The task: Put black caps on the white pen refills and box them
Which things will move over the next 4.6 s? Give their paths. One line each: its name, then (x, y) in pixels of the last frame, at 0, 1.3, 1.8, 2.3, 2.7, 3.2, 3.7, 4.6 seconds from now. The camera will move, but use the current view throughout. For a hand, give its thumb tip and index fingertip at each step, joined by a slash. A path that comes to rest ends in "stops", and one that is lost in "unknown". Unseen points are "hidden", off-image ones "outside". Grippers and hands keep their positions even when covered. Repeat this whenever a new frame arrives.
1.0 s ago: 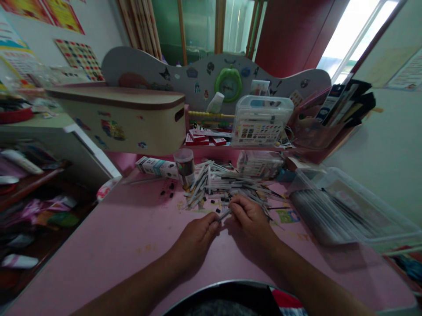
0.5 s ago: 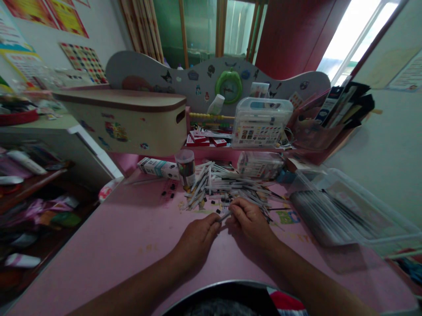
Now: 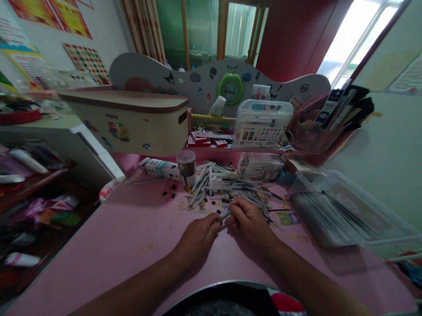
white pen: (225, 216) (345, 209) hidden hidden hidden hidden hidden hidden
left hand: (222, 223)/(224, 233) (208, 215)/(214, 203) (210, 217)/(216, 209) unknown
right hand: (229, 207)/(228, 214) (343, 194)/(362, 221) (350, 211)/(365, 228) (287, 199)/(282, 197) (253, 191)/(248, 196) (256, 194)/(256, 198) (253, 204)/(252, 199) (225, 216)/(224, 218)

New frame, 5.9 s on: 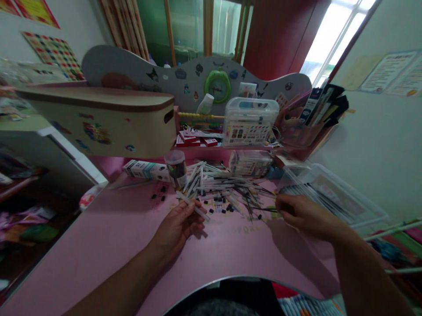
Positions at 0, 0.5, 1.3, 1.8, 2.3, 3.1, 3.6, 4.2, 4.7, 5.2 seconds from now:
thin black pen refill: (268, 210) (232, 206) (225, 207) hidden hidden hidden hidden hidden hidden hidden
right hand: (284, 214)/(284, 217) (251, 207)/(251, 206) (240, 211)/(243, 208) (212, 227)/(213, 224) (221, 208)/(222, 211) (215, 209)/(220, 206) (216, 210)/(218, 207) (217, 210)/(215, 207) (218, 211)/(215, 209) (219, 212)/(218, 216)

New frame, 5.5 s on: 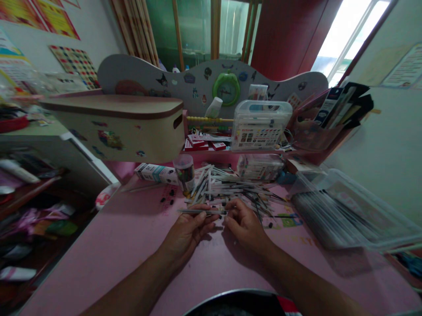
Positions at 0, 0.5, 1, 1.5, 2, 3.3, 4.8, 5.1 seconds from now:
white pen barrel: (202, 212) (202, 212) (201, 212) (201, 212) (199, 212) (195, 216) (220, 211) (222, 212)
small black pen cap: (225, 212) (224, 213) (224, 214) (215, 224) (211, 228) (195, 240) hidden hidden
left hand: (209, 214)/(207, 209) (210, 213)/(208, 209) (210, 214)/(209, 210) (204, 209)/(205, 211) (202, 208)/(204, 212) (201, 208)/(202, 211) (216, 220)/(221, 223) (217, 221)/(222, 227)
right hand: (226, 218)/(224, 215) (227, 217)/(225, 218) (227, 216)/(224, 224) (228, 214)/(227, 222) (302, 191)/(298, 191) (254, 205)/(251, 208) (231, 199)/(225, 201) (230, 204)/(225, 206)

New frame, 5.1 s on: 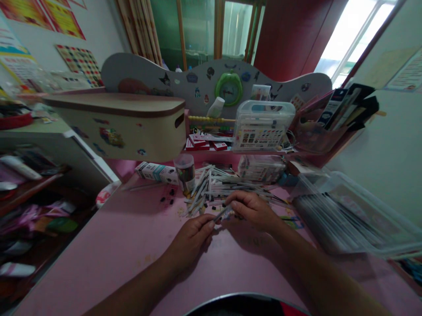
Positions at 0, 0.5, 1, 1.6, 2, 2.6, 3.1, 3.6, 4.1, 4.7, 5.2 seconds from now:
left hand: (217, 222)/(221, 228) (217, 220)/(225, 224) (216, 215)/(225, 215) (208, 215)/(212, 200) (204, 211)/(203, 198) (203, 210)/(203, 200) (203, 208)/(203, 200) (207, 215)/(211, 210) (227, 233)/(230, 227) (225, 221)/(222, 203) (211, 206)/(212, 208)
right hand: (231, 205)/(225, 207) (225, 210)/(227, 208) (225, 206)/(226, 207) (244, 204)/(245, 207) (357, 201)/(364, 209) (372, 220)/(374, 234) (292, 195)/(291, 200) (255, 199)/(254, 203) (251, 215)/(249, 216) (253, 209)/(252, 209) (245, 204)/(240, 200)

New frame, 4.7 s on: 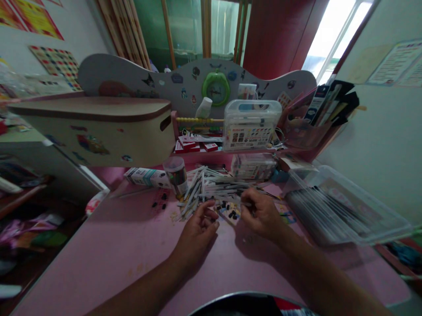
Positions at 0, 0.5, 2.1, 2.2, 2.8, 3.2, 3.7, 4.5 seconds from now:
thin black pen refill: hidden hidden hidden hidden (244, 212) (236, 209) (238, 208) (220, 208)
left hand: (219, 222)/(216, 204) (203, 209)/(205, 210) (191, 198)/(198, 202) (191, 198)/(197, 202) (190, 200)/(193, 206) (192, 200)/(195, 206) (194, 200)/(196, 206) (186, 201)/(190, 202)
right hand: (245, 209)/(244, 208) (238, 203)/(232, 200) (225, 221)/(221, 219) (228, 215)/(223, 213) (250, 192)/(248, 195) (258, 204)/(254, 199) (252, 201)/(247, 201) (241, 216)/(238, 220)

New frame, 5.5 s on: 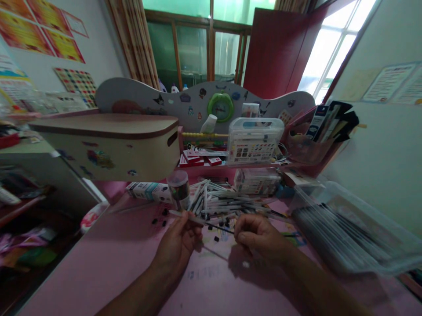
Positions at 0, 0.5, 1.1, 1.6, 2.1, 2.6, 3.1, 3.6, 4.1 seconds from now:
white pen barrel: (187, 217) (202, 227) (194, 223) (197, 224) (198, 226) (198, 228) stops
left hand: (189, 213)/(192, 217) (206, 223)/(207, 230) (195, 220)/(199, 220) (208, 225)/(203, 224) (209, 226)/(206, 227) (211, 227)/(207, 225) (213, 229)/(209, 226) stops
right hand: (235, 238)/(238, 236) (229, 249)/(227, 234) (249, 208)/(248, 214) (235, 228)/(237, 230) (228, 234)/(227, 238) (224, 243)/(223, 244) (224, 240)/(222, 235) (224, 233)/(225, 237) unknown

